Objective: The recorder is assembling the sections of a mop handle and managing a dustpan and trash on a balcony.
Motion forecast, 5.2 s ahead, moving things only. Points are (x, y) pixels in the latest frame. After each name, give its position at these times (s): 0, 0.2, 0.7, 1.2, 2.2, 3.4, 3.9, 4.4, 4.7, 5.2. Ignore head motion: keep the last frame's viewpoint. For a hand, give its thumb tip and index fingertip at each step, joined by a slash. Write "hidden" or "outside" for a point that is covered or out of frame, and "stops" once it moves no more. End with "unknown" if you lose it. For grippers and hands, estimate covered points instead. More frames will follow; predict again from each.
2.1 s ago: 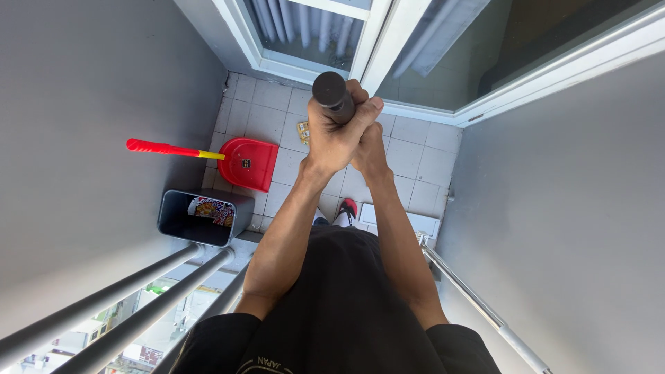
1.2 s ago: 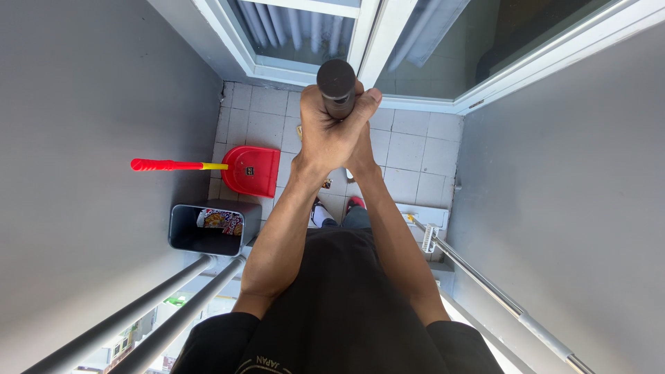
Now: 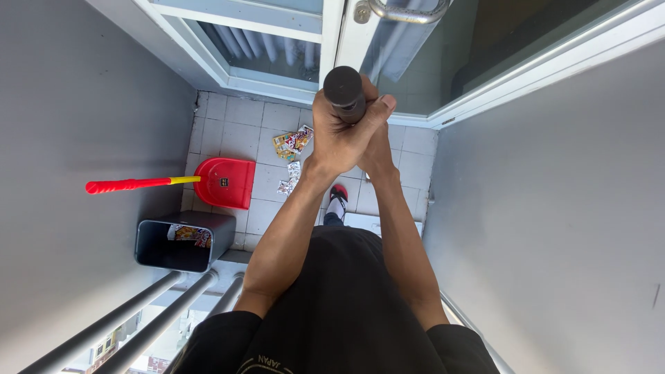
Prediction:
broom with white pole and brown grip: (350, 110) (360, 95) (370, 87) (328, 96) (252, 113) (212, 156) (217, 147) (247, 127) (261, 111) (242, 131)
left hand: (390, 101)/(380, 115) (400, 86)/(390, 102) (410, 70)/(397, 84) (361, 76)/(352, 93) (263, 91)/(263, 110) (204, 138)/(211, 153) (213, 119)/(219, 140) (246, 90)/(253, 113) (260, 72)/(272, 96) (243, 95)/(251, 114)
right hand: (334, 121)/(338, 113) (349, 110)/(348, 103) (353, 102)/(358, 88) (317, 110)/(321, 101) (254, 130)/(258, 116) (216, 158)/(220, 148) (216, 150)/(220, 141) (248, 137)/(247, 123) (258, 122)/(257, 114) (250, 142)/(240, 127)

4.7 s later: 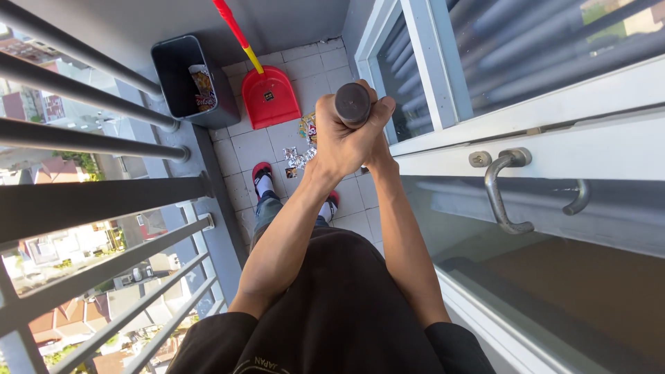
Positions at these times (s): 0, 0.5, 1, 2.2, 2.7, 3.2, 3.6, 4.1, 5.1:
broom with white pole and brown grip: (353, 114) (327, 106) (300, 92) (276, 67) (268, 65) (234, 70) (227, 71) (240, 81) (271, 115)
left hand: (388, 103)/(372, 123) (361, 97)/(348, 111) (328, 80)/(317, 95) (301, 48)/(288, 69) (281, 40)/(270, 60) (241, 40)/(230, 64) (223, 40)/(217, 66) (235, 52)/(229, 79) (289, 101)/(288, 122)
right hand: (341, 113)/(347, 109) (319, 115)/(329, 100) (295, 110)/(303, 91) (262, 82)/(267, 84) (250, 77)/(254, 86) (229, 86)/(229, 87) (223, 86)/(221, 92) (236, 94)/(237, 106) (260, 153)/(266, 135)

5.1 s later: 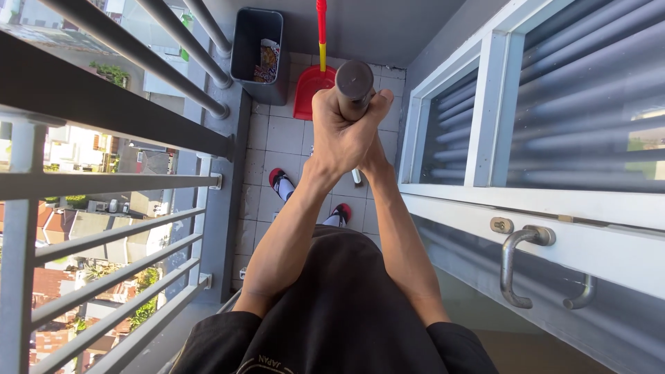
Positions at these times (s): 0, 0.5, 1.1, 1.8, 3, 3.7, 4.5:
broom with white pole and brown grip: (353, 104) (355, 130) (354, 106) (358, 89) (359, 85) (346, 66) (351, 60)
silver foil wrapper: hidden hidden hidden (328, 164) hidden hidden (284, 158)
left hand: (387, 96)/(376, 114) (392, 132)/(380, 144) (390, 113)/(375, 124) (387, 99)/(369, 101) (380, 89)/(367, 92) (361, 69)/(358, 29) (337, 103)/(318, 45)
right hand: (320, 134)/(333, 120) (329, 146)/(339, 134) (333, 132)/(343, 117) (323, 107)/(338, 91) (317, 104)/(328, 88) (308, 96)/(313, 76) (309, 61)/(325, 82)

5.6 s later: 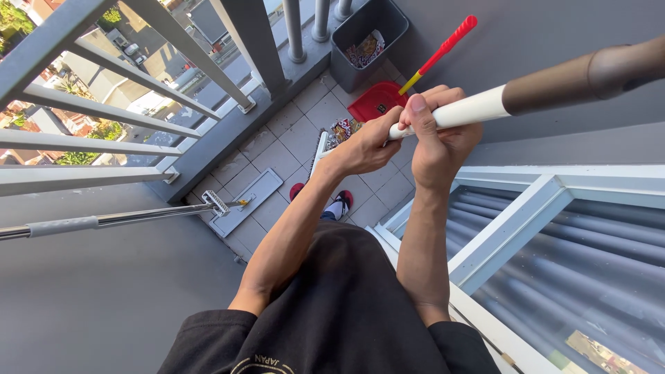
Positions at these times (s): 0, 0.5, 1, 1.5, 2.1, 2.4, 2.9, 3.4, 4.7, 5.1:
broom with white pole and brown grip: (403, 129) (349, 121) (335, 111) (367, 105) (383, 100) (390, 98) (407, 96) (424, 96) (420, 115) (401, 119)
silver foil wrapper: (331, 142) (331, 142) (331, 142) (331, 142) (331, 142) (335, 143) (352, 138) (370, 136) hidden hidden
left hand: (398, 144)/(405, 129) (355, 132)/(353, 125) (337, 124)/(334, 119) (361, 117)/(360, 115) (374, 112)/(377, 106) (383, 108)/(385, 102) (399, 103)/(400, 98) (414, 100)/(413, 96) (428, 117)/(416, 114) (411, 115)/(398, 119)
right hand: (415, 98)/(420, 113) (363, 91)/(365, 102) (344, 78)/(343, 84) (401, 56)/(408, 78) (417, 50)/(435, 75) (425, 50)/(444, 74) (442, 53)/(459, 73) (461, 59)/(479, 77) (454, 76)/(473, 95) (427, 81)/(445, 100)

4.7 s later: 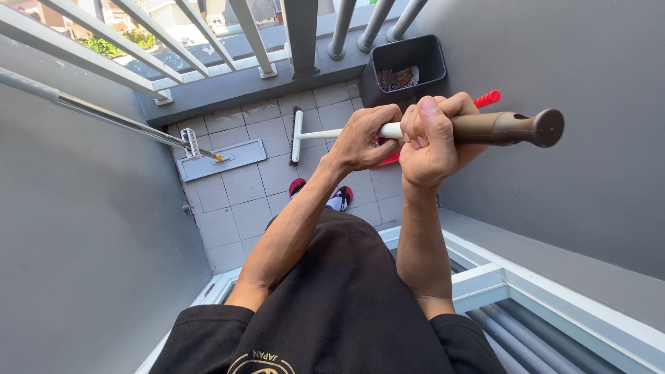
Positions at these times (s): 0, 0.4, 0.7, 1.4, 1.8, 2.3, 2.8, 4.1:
broom with white pole and brown grip: (390, 131) (373, 127) (375, 125) (423, 114) (439, 117) (452, 120) (458, 123) (458, 127)
silver foil wrapper: hidden hidden hidden (374, 145) (374, 145) (395, 151) (403, 149) (420, 142)
left hand: (400, 140)/(392, 133) (388, 133)/(375, 130) (390, 132)/(388, 128) (432, 118)/(427, 119) (450, 119)/(447, 120) (459, 119)/(460, 124) (464, 120)/(467, 123) (476, 119)/(462, 131)
right hand: (429, 101)/(438, 128) (404, 95)/(412, 121) (407, 90)/(414, 118) (462, 80)/(472, 107) (479, 85)/(488, 110) (487, 88)/(497, 115) (492, 91)/(497, 117) (478, 102)/(482, 126)

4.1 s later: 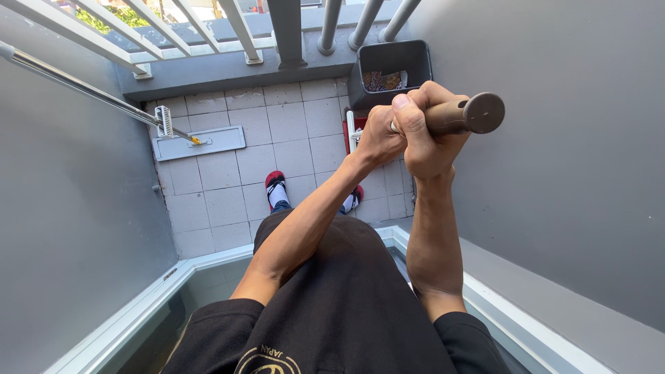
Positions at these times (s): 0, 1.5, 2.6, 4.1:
broom with white pole and brown grip: (396, 126) (395, 125) (414, 124) (398, 129)
left hand: (422, 121)/(409, 133) (401, 131)/(403, 132) (423, 127)/(423, 129) (419, 127)/(407, 141)
right hand: (404, 97)/(407, 123) (434, 92)/(440, 123) (447, 89)/(452, 121) (408, 100)/(409, 127)

